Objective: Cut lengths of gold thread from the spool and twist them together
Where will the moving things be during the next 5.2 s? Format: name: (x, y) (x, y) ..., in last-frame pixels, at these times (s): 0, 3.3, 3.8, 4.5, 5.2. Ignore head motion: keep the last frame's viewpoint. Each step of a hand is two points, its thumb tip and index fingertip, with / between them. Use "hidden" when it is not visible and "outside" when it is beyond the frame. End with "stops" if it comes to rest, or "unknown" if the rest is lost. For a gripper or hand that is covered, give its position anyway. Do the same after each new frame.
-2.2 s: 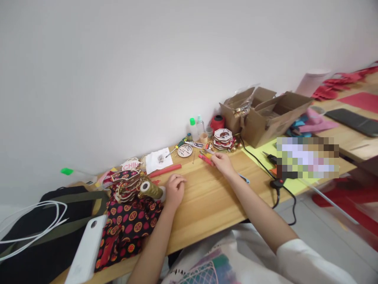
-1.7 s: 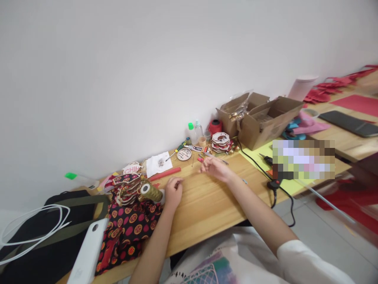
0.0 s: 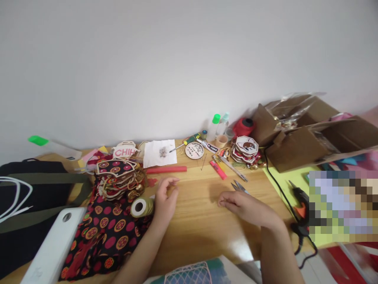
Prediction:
gold thread spool: (144, 207) (197, 223) (152, 214) (151, 203) (147, 204)
left hand: (176, 187)/(177, 182) outside (106, 269)/(129, 257) outside (148, 240)/(149, 231)
right hand: (220, 203)/(222, 212) (205, 225)/(203, 212) (166, 217)/(168, 211) (148, 220)/(154, 204) (148, 226)/(157, 206)

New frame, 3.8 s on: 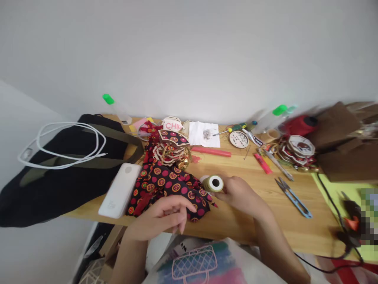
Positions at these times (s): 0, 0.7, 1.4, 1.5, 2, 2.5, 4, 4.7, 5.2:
gold thread spool: (213, 185) (197, 175) (191, 176) (191, 177) (190, 180) (188, 183) (191, 187) stops
black fabric with red and orange dots: (167, 186) (167, 186) (161, 194) (158, 191) (157, 190) (160, 192) stops
left hand: (185, 216)/(194, 213) (227, 266)/(228, 258) (197, 206)/(194, 199) (190, 201)/(185, 193) (187, 202)/(184, 191) (192, 201)/(188, 193) stops
right hand: (213, 192)/(212, 187) (194, 190)/(197, 178) (194, 195)/(198, 180) (195, 196)/(198, 182) (195, 196)/(197, 182) (197, 195)/(194, 179) stops

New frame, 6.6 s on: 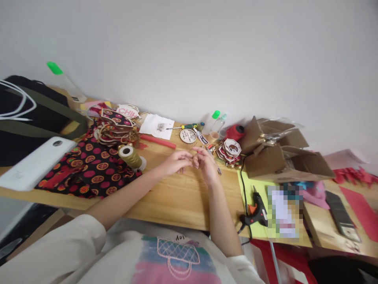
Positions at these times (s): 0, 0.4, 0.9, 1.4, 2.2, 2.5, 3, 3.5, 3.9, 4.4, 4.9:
left hand: (194, 163)/(194, 160) (191, 164)/(190, 166) (192, 160)/(191, 164) (185, 154)/(183, 158) (184, 151)/(184, 154) (183, 150)/(184, 154) (184, 151)/(183, 155) (167, 178)/(165, 185) (157, 174)/(157, 171) (163, 179)/(166, 171) (180, 214)/(190, 209)
right hand: (199, 156)/(193, 149) (195, 161)/(191, 155) (203, 156)/(199, 152) (201, 155)/(197, 153) (190, 160)/(189, 164) (193, 159)/(193, 162) (218, 152)/(217, 156) (233, 154)/(233, 156) (242, 156)/(243, 158) (266, 158)/(266, 163) (229, 164)/(230, 168)

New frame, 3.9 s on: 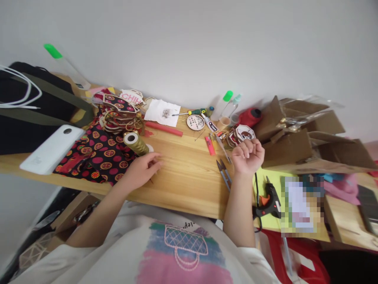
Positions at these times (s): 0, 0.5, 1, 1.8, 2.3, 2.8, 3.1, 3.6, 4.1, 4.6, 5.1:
gold thread spool: (137, 144) (137, 144) (137, 144) (137, 144) (137, 144) (146, 143) (134, 137) stops
length of gold thread: hidden hidden hidden hidden hidden hidden hidden hidden (217, 172) (213, 176) (199, 166)
left hand: (163, 163)/(163, 160) (169, 167)/(172, 159) (187, 202)/(197, 198) (171, 205)/(181, 203) (152, 192)/(162, 190) (145, 183)/(150, 186) (145, 184)/(152, 187) (182, 179)/(187, 178) (214, 178)/(210, 181) (212, 179)/(208, 181) (182, 159)/(179, 162)
right hand: (256, 144)/(257, 147) (286, 147)/(286, 153) (242, 153)/(243, 158) (172, 169)/(172, 173) (177, 178)/(177, 183) (155, 155)/(155, 162) (148, 158)/(147, 166) (222, 156)/(212, 154) (229, 179)/(224, 169) (216, 182)/(213, 176) (219, 174)/(217, 179)

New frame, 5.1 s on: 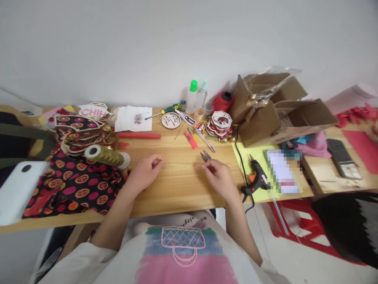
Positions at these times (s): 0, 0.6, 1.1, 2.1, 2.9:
blue thread snips: (206, 158) (206, 158) (213, 159) (222, 167) (204, 177)
length of gold thread: (183, 164) (171, 159) hidden hidden hidden
left hand: (164, 162)/(162, 166) (143, 158)/(145, 161) (144, 159)/(145, 162) (144, 159)/(146, 160) (143, 155)/(144, 157)
right hand: (203, 167)/(203, 172) (201, 163)/(199, 163) (216, 173)/(216, 160) (220, 168)/(215, 163) (211, 181)/(212, 167)

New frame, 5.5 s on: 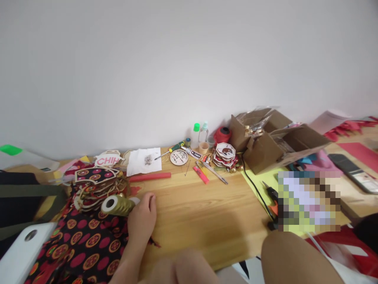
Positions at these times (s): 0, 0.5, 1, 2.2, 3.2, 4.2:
left hand: (151, 199)/(153, 199) (151, 198)/(154, 199) (152, 198)/(155, 198) (160, 203)/(158, 202) (163, 208)/(162, 212) (163, 195)/(162, 198)

